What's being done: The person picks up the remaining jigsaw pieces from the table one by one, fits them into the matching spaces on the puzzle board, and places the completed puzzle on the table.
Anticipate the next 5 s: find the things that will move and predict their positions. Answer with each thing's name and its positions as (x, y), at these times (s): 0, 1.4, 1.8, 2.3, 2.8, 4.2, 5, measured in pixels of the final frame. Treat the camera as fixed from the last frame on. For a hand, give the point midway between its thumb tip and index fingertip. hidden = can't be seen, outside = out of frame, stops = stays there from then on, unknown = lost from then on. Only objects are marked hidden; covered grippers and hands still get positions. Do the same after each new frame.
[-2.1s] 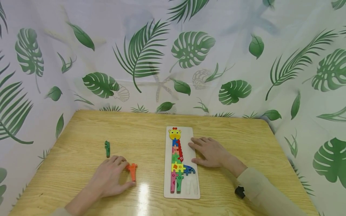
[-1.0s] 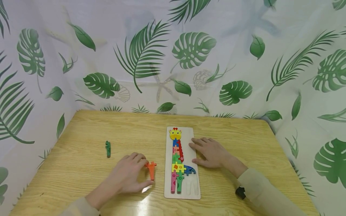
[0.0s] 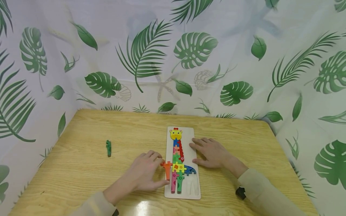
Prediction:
orange leg puzzle piece: (168, 169) (183, 173) (186, 173) (189, 178) (190, 180) stops
left hand: (173, 166) (187, 170) (190, 170) (192, 173) (193, 176) (192, 178) (191, 178)

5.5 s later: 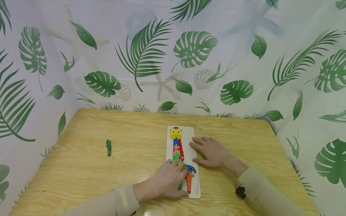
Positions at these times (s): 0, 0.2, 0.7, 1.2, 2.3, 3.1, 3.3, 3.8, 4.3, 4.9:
left hand: (192, 177) (192, 177) (184, 173) (172, 166) (143, 150) (130, 146) (128, 147) (124, 146) (121, 144) (119, 144)

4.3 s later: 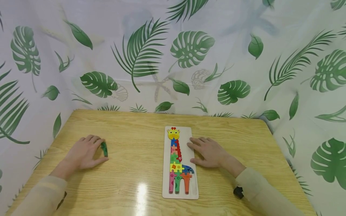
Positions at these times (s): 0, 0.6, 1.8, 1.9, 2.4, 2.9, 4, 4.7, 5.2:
dark green puzzle piece: (104, 149) (104, 148) (113, 151) (114, 152) (120, 152) (128, 154) (148, 159) (156, 163) (162, 164)
left hand: (118, 145) (116, 145) (124, 148) (125, 148) (131, 148) (139, 149) (156, 154) (163, 157) (170, 158)

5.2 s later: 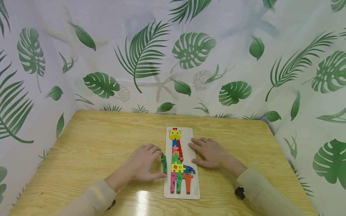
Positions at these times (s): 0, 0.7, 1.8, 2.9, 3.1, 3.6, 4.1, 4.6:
dark green puzzle piece: (164, 164) (174, 168) (186, 173) (193, 181) stops
left hand: (171, 158) (180, 163) (190, 167) (196, 174) stops

